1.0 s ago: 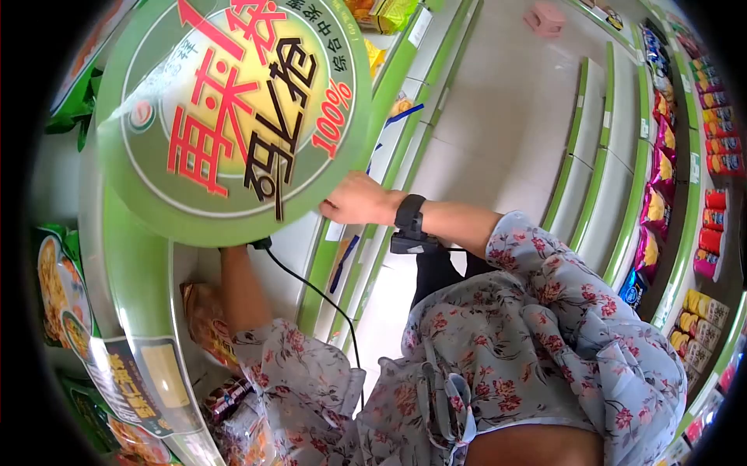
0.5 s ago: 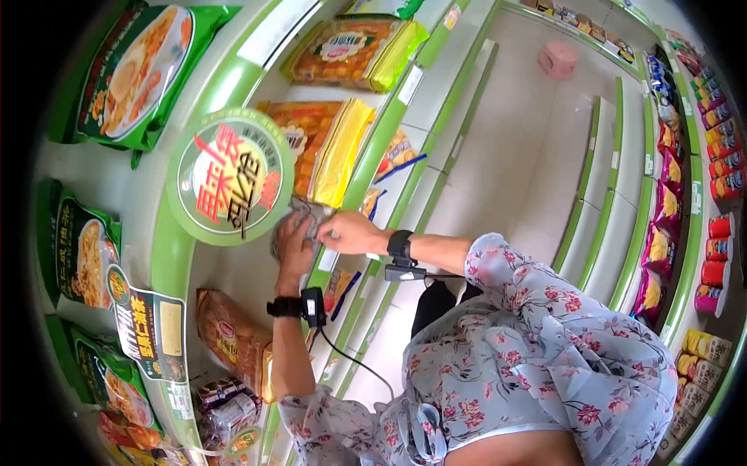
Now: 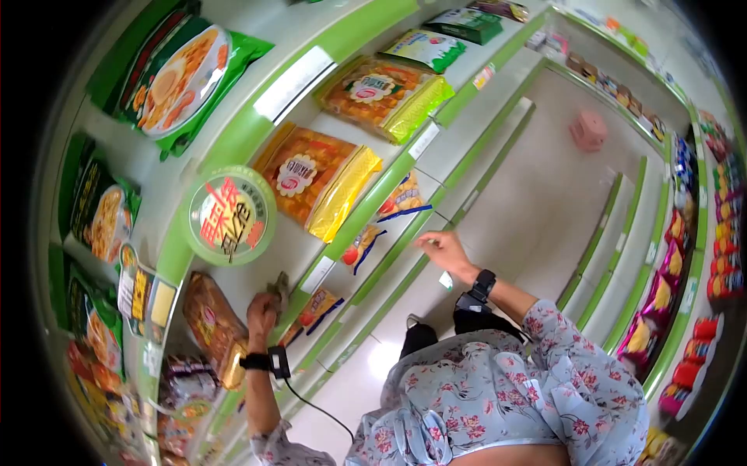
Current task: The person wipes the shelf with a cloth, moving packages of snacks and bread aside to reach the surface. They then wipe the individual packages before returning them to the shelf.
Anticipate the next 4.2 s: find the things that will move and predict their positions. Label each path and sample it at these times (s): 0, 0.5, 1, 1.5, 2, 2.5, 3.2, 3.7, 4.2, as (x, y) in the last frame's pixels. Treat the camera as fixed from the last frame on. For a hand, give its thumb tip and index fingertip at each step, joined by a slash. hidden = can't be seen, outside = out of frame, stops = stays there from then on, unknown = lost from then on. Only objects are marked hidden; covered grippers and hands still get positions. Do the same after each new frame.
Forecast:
grey cleaning cloth: (278, 291) (314, 258) (249, 302) (264, 271) (281, 237) (314, 261) (276, 302) (249, 321) (247, 280)
orange bread package with yellow end and white flower label: (313, 178) (313, 178) (313, 178) (313, 178) (313, 178) (313, 178) (264, 227) (249, 267) (274, 272)
left hand: (273, 305)/(276, 297) (309, 260)/(314, 246) (264, 294)/(236, 296) (267, 228)/(259, 222) (294, 246)/(290, 226) (302, 252)/(292, 226) (262, 295)/(246, 268) (237, 304)/(239, 293) (220, 254)/(221, 246)
right hand: (421, 245)/(417, 245) (390, 168)/(386, 162) (374, 153)/(375, 145) (384, 150)/(393, 155) (367, 130)/(379, 143) (343, 125)/(348, 130) (297, 184)/(291, 175) (270, 240)/(269, 227) (309, 213)/(307, 210)

